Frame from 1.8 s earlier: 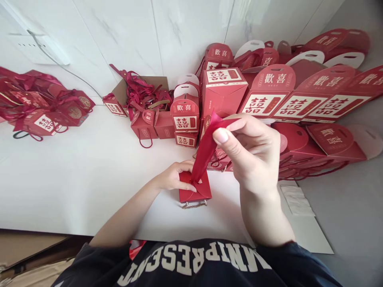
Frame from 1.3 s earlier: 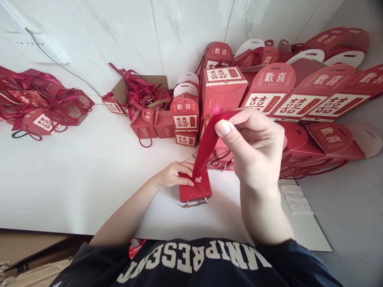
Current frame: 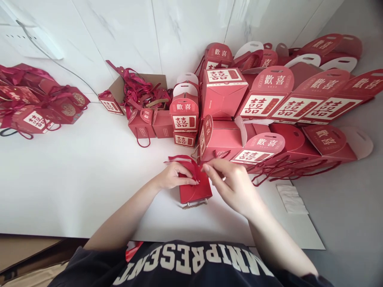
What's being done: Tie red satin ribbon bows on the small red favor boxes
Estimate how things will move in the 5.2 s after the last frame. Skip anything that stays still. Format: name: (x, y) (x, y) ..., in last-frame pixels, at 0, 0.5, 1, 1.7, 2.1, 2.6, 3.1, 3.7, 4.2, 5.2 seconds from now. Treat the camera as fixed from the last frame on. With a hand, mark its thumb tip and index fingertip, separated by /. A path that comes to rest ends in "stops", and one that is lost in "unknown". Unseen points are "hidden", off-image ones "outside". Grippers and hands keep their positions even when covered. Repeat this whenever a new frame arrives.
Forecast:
red satin ribbon: (191, 163) (191, 168) (199, 167) (181, 215) (177, 201) (184, 187) (196, 175) (194, 174) (195, 179) (190, 182)
left hand: (198, 185)/(197, 186) (197, 184)/(200, 184) (199, 184)/(202, 185) (199, 177)/(191, 186) (198, 179)/(200, 182) (201, 186)/(193, 188) (199, 186)/(195, 187) (201, 185)/(197, 187) (190, 171)/(192, 175) (145, 178)/(142, 167)
right hand: (205, 167)/(203, 175) (198, 170)/(199, 175) (211, 168)/(217, 161) (194, 209)/(190, 218) (147, 237)/(146, 235) (146, 215)/(145, 216) (201, 169)/(202, 176) (204, 187)/(200, 182) (211, 176)/(206, 178) (237, 171)/(224, 171)

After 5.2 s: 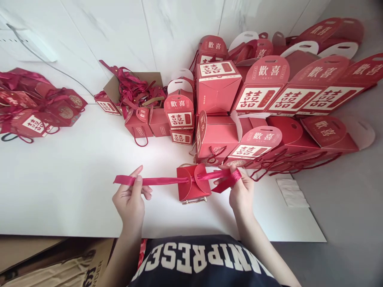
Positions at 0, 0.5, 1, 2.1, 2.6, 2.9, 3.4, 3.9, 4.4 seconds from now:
red satin ribbon: (187, 179) (189, 179) (202, 177) (203, 159) (213, 164) (212, 166) (211, 161) stops
left hand: (142, 177)/(139, 166) (122, 172)/(124, 161) (173, 164)/(175, 165) (199, 163)/(214, 166) (205, 164)/(205, 183) (204, 161)/(211, 168) (203, 156)/(202, 163) (209, 157)/(208, 167) (209, 157)/(210, 167)
right hand: (234, 167)/(222, 168) (280, 159)/(257, 154) (264, 150)/(235, 139) (207, 157)/(190, 156) (217, 155)/(200, 169) (217, 155)/(198, 151) (217, 157)/(197, 153) (214, 154)/(200, 173) (218, 154)/(207, 165)

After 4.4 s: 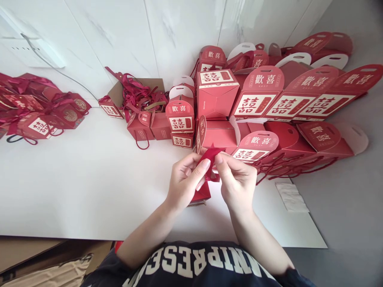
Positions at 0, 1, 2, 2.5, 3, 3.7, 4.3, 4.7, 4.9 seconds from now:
small red favor box with a metal handle: (200, 192) (200, 192) (196, 189) (198, 189) (197, 189) (195, 192) (198, 191) (197, 185) (196, 188)
red satin ribbon: (211, 163) (211, 165) (205, 161) (207, 159) (189, 159) (193, 172) (198, 170) (192, 187) (186, 192)
left hand: (208, 160)/(209, 170) (205, 162)/(209, 167) (196, 197)/(200, 190) (198, 189)/(203, 188) (200, 189)/(201, 190) (199, 188)/(199, 188) (200, 187)/(202, 189) (202, 182)/(200, 189) (201, 182)/(202, 189)
right hand: (217, 157)/(206, 168) (214, 156)/(209, 172) (216, 136)/(202, 143) (217, 130)/(205, 135) (189, 136)/(182, 125) (198, 180)/(195, 178) (212, 174)/(212, 173) (175, 215)/(166, 209) (150, 219)/(149, 214)

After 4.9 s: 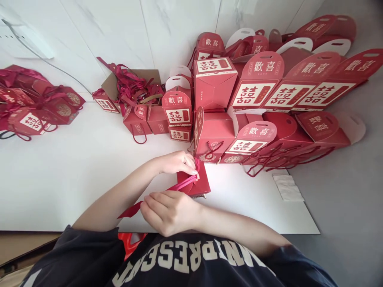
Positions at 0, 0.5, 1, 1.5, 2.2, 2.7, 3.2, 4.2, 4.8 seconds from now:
red satin ribbon: (184, 184) (187, 181) (191, 179) (194, 177) (194, 179) (195, 178) (195, 179) (195, 182) (195, 178)
left hand: (199, 174)/(200, 181) (196, 181)/(192, 183) (195, 182)/(197, 182) (194, 183)/(196, 183) (194, 184)/(194, 185) (194, 185)/(194, 185) (194, 185)/(193, 185) (193, 182)/(196, 185) (195, 176)/(199, 179)
right hand: (148, 211)/(146, 206) (149, 208)/(152, 206) (205, 178)/(199, 178) (222, 167)/(220, 174) (198, 180)/(204, 185) (198, 170)/(207, 177) (199, 175)/(203, 181) (204, 181)/(204, 186) (205, 188)/(203, 192)

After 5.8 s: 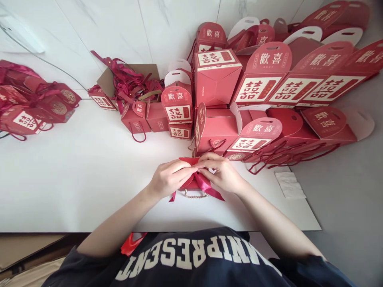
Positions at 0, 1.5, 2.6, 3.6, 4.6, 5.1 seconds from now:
red satin ribbon: (200, 178) (199, 178) (205, 177) (203, 175) (196, 172) (195, 170)
left hand: (191, 171)/(197, 171) (193, 174)/(198, 173) (194, 181)/(200, 181) (192, 173)/(198, 172) (191, 171)/(185, 174) (189, 167)/(181, 171)
right hand: (200, 169)/(194, 170) (204, 172)/(200, 166) (214, 162)/(216, 171) (206, 171)/(206, 181) (201, 171)/(205, 176) (208, 170)/(214, 174)

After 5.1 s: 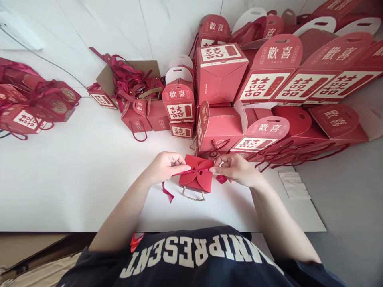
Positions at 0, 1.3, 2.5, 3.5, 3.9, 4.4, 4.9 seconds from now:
left hand: (191, 167)/(182, 171) (186, 175)/(178, 184) (173, 187)/(173, 189) (197, 174)/(198, 170) (199, 176)/(198, 173) (199, 175)/(191, 168) (198, 171)/(192, 171)
right hand: (211, 170)/(216, 174) (206, 178)/(213, 185) (207, 170)/(215, 177) (213, 173)/(208, 172) (199, 175)/(190, 171) (201, 166)/(199, 168) (199, 171)/(199, 172)

